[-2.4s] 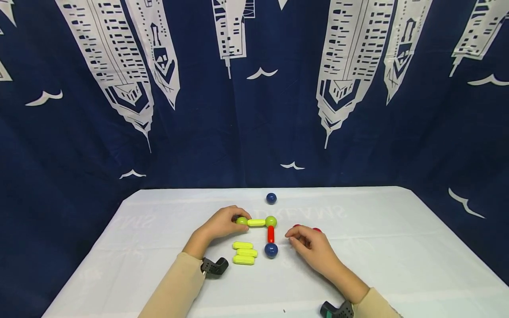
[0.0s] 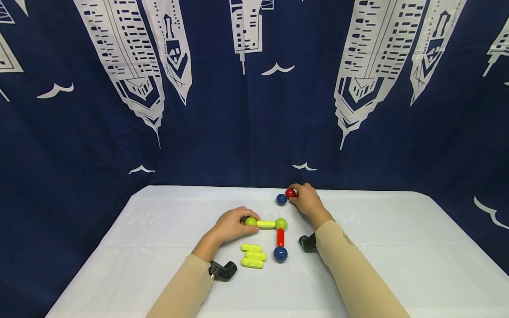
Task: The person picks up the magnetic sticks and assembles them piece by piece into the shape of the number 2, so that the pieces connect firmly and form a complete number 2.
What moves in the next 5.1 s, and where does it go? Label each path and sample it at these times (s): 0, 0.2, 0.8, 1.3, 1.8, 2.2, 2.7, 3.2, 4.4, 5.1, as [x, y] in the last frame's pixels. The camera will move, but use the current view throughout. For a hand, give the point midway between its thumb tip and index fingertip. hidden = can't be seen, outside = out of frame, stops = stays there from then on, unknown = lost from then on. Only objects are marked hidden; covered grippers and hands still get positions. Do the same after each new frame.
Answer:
yellow magnetic stick: [252, 247] [252, 247] [252, 247] [252, 247] [252, 247] [252, 247] [252, 247] [252, 247] [259, 257] [265, 250]
left hand: [265, 226] [265, 225] [265, 225] [264, 225] [265, 226] [264, 225] [256, 220] [257, 244] [262, 257] [267, 250]
right hand: [296, 195] [297, 195] [304, 197] [293, 234] [289, 239] [289, 239] [288, 253] stops

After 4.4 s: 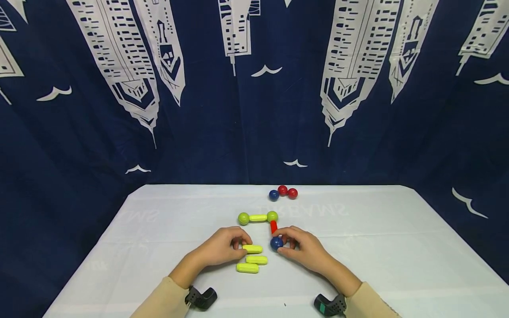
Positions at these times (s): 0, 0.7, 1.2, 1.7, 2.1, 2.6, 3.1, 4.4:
left hand: [254, 249] [259, 242] [261, 243] [261, 244] [261, 244] [254, 221] [271, 198] [281, 198]

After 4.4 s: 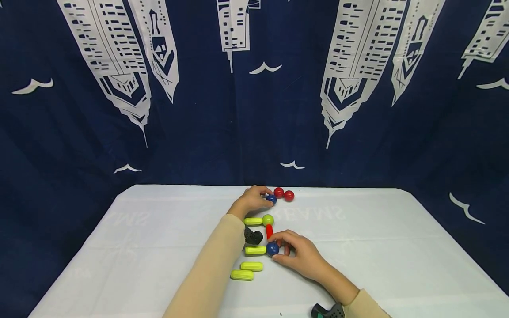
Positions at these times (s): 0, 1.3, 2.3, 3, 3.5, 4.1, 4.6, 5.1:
blue magnetic ball: [270, 200] [247, 215] [239, 251] [238, 251] [239, 250] [243, 244] stops
left hand: [278, 200] [254, 212] [247, 250] [247, 251] [247, 247] [246, 248] [255, 266] [253, 270]

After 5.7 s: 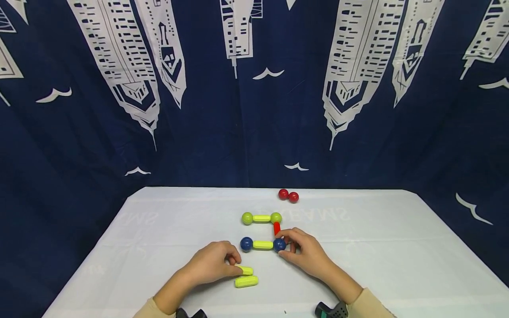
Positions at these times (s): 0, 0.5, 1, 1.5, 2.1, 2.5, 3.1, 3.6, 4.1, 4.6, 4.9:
yellow magnetic stick: [243, 270] [244, 262] [240, 259] [243, 261] stops
yellow magnetic stick: [246, 281] [246, 281] [246, 281] [246, 281] [246, 281] [246, 281] [246, 282] [235, 277] [225, 269] stops
left hand: [247, 271] [252, 265] [249, 257] [251, 259] [252, 259] [252, 260] [247, 281] [235, 277] [227, 247] [278, 195] [290, 187]

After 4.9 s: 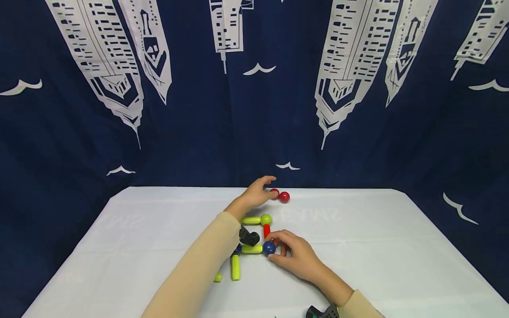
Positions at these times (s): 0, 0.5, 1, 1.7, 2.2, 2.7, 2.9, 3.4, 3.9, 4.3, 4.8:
red magnetic ball: [274, 193] [273, 194] [269, 199] [265, 204] [231, 259] [227, 267] [229, 275] [232, 284] [241, 284] [241, 284] [235, 286]
left hand: [282, 187] [281, 193] [278, 201] [274, 204] [243, 259] [239, 269] [240, 276] [242, 286] [239, 257] [244, 250] [242, 248]
right hand: [272, 249] [271, 249] [271, 249] [272, 250] [272, 250] [272, 249] [272, 248] [272, 248] [273, 248] [269, 246] [238, 287]

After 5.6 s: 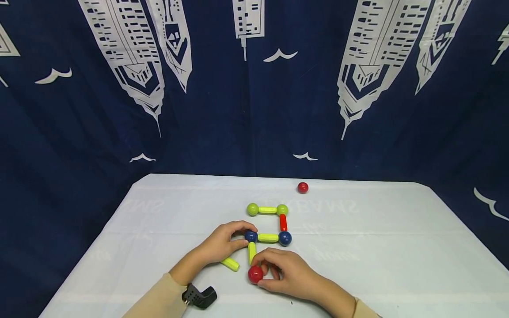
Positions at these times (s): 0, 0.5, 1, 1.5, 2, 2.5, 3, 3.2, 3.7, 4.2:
yellow magnetic stick: [230, 263] [230, 263] [230, 263] [230, 263] [226, 264] [225, 269] [242, 267] [240, 271] [242, 264] [244, 265]
right hand: [260, 275] [258, 274] [258, 271] [243, 261] [237, 265] [237, 268] [250, 269] [249, 271] [247, 268] [248, 261]

